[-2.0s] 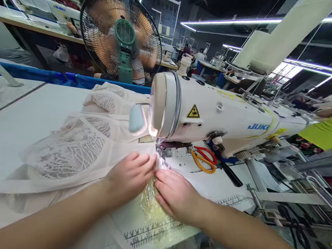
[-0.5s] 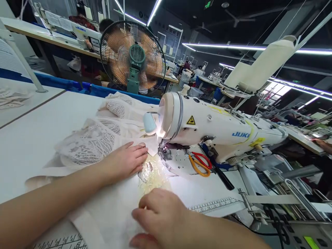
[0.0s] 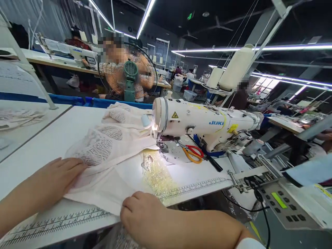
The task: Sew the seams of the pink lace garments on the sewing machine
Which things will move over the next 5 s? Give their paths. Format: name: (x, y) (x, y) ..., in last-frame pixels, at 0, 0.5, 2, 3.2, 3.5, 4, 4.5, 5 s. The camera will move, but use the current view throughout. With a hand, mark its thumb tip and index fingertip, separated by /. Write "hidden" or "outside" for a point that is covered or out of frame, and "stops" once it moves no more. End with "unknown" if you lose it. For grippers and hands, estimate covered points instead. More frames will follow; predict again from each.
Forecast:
pink lace garment: (101, 149) (110, 135) stops
pink lace garment: hidden (86, 223) (96, 166) (104, 168) (106, 167) (107, 163) stops
left hand: (73, 169)/(86, 171) (89, 158)/(102, 158) (153, 153)/(153, 155) (155, 156)/(155, 152) (156, 156)/(156, 151) (156, 157)/(156, 155) stops
right hand: (125, 222)/(127, 220) (173, 190)/(172, 190) (147, 168)/(145, 163) (159, 175)/(158, 169) (159, 176)/(158, 170) (160, 175)/(158, 167) (162, 173)/(160, 171) (162, 174)/(161, 173)

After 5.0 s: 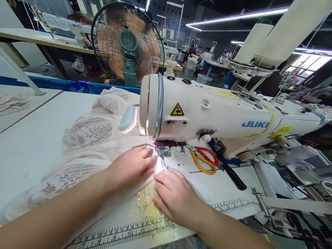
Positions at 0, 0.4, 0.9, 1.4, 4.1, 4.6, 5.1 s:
pink lace garment: (70, 180) (68, 177) (75, 176) (75, 166) hidden hidden (92, 116)
pink lace garment: hidden hidden hidden hidden (148, 245) (90, 149) (74, 160)
left hand: (152, 168)/(154, 163) (151, 166)/(154, 161) (151, 175)/(153, 172) (142, 171)/(155, 168) unknown
right hand: (155, 197)/(155, 192) (155, 196)/(154, 192) (153, 194)/(153, 183) (154, 194)/(154, 181) outside (143, 163)/(142, 161) (157, 193)/(156, 187)

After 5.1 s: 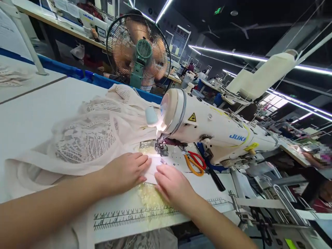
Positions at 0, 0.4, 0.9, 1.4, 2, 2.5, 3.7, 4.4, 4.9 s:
pink lace garment: (86, 144) (82, 142) (81, 143) (85, 141) (84, 139) (82, 140) (88, 137) (88, 135) (88, 133)
left hand: (146, 174)/(149, 167) (149, 172)/(144, 162) (153, 169)/(145, 162) (154, 165)/(152, 155) (152, 164)/(152, 155) (151, 164)/(152, 157) (143, 172)/(152, 170) (146, 159)/(151, 159) (143, 154)/(147, 150)
right hand: (156, 185)/(155, 180) (161, 198)/(155, 188) (158, 197)/(152, 188) (158, 193)/(152, 184) (156, 199)/(151, 186) (156, 197)/(152, 184) (164, 196)/(158, 192) (164, 194)/(158, 191) (162, 203)/(156, 195)

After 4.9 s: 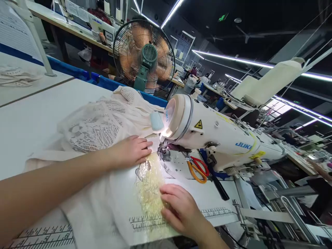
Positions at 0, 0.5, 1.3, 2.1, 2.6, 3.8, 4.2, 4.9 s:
pink lace garment: (93, 135) (94, 137) (103, 122) stops
pink lace garment: hidden hidden (68, 237) (81, 165) (67, 175) (75, 161) (74, 159) (74, 158)
left hand: (146, 158)/(150, 154) (67, 171)/(85, 149) (71, 166)/(88, 178) (145, 143)/(152, 143) (150, 150)/(148, 153) (152, 169)/(156, 161) (151, 171)/(155, 164) (151, 168)/(157, 160)
right hand: (164, 212)/(159, 203) outside outside (139, 187)/(139, 175) (143, 181)/(141, 172) (155, 197)/(154, 186) (151, 199)/(155, 180) (155, 196)/(157, 180)

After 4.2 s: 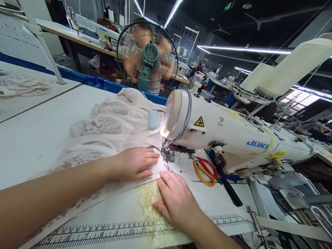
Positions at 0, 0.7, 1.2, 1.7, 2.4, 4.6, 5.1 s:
pink lace garment: (83, 160) (82, 159) (81, 161) (86, 151) (83, 153) (124, 141) hidden
left hand: (152, 173)/(157, 165) (153, 170)/(159, 161) (153, 167)/(158, 160) (156, 161)/(156, 160) (152, 161)/(161, 165) unknown
right hand: (152, 202)/(157, 182) (156, 199)/(158, 183) (155, 200)/(158, 181) (153, 200)/(158, 177) (161, 195)/(158, 182) unknown

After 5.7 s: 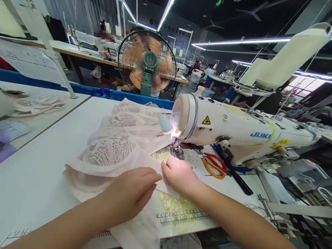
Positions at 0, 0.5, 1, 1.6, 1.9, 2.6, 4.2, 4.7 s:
pink lace garment: (110, 154) (123, 148) (126, 145) (128, 141) (134, 141) (135, 141) (104, 155) (79, 155)
left hand: (143, 180)/(155, 179) (167, 169)/(168, 162) (169, 163)/(170, 157) (168, 160)/(169, 153) (167, 169)/(173, 166) (169, 172)/(174, 169) (85, 175)/(93, 156) (101, 197)/(101, 205)
right hand: (168, 170)/(165, 174) (176, 185)/(176, 185) (182, 187)/(181, 188) (180, 188)/(177, 186) (176, 191)/(172, 185) (177, 195)/(176, 194) unknown

